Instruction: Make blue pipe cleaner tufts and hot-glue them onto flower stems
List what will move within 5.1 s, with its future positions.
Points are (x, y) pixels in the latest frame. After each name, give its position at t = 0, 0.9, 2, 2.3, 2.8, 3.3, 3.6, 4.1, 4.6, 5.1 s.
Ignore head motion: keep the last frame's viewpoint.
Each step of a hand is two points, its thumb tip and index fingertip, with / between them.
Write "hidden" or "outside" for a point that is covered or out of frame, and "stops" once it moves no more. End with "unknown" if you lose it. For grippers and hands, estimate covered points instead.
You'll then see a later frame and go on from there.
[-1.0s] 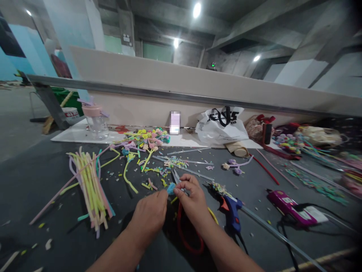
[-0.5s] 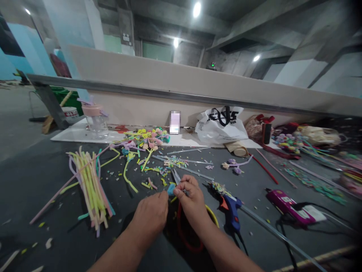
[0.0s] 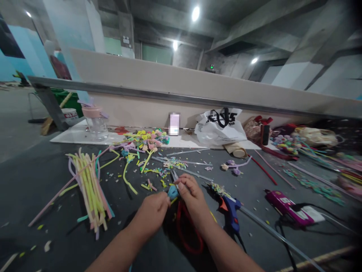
blue pipe cleaner flower with stem: (173, 193) (172, 192) (168, 185) (170, 187) (171, 189) (169, 185) (168, 185) (166, 184) (166, 185) (171, 188)
left hand: (167, 198)/(167, 209) (174, 197)/(169, 205) (169, 191)/(168, 201) (170, 191)/(168, 201) (170, 192)/(169, 202) (168, 190)/(167, 199) (167, 190)/(166, 199) (165, 190)/(165, 199) (164, 190)/(164, 200) (167, 193)/(166, 204)
right hand: (179, 185)/(175, 186) (174, 192)/(170, 186) (179, 188)/(172, 185) (176, 191)/(175, 191) (176, 192)/(176, 196) (178, 187)/(176, 187) (176, 190)/(169, 183) (176, 192)/(169, 184) (177, 193)/(168, 186) (177, 191)/(176, 195)

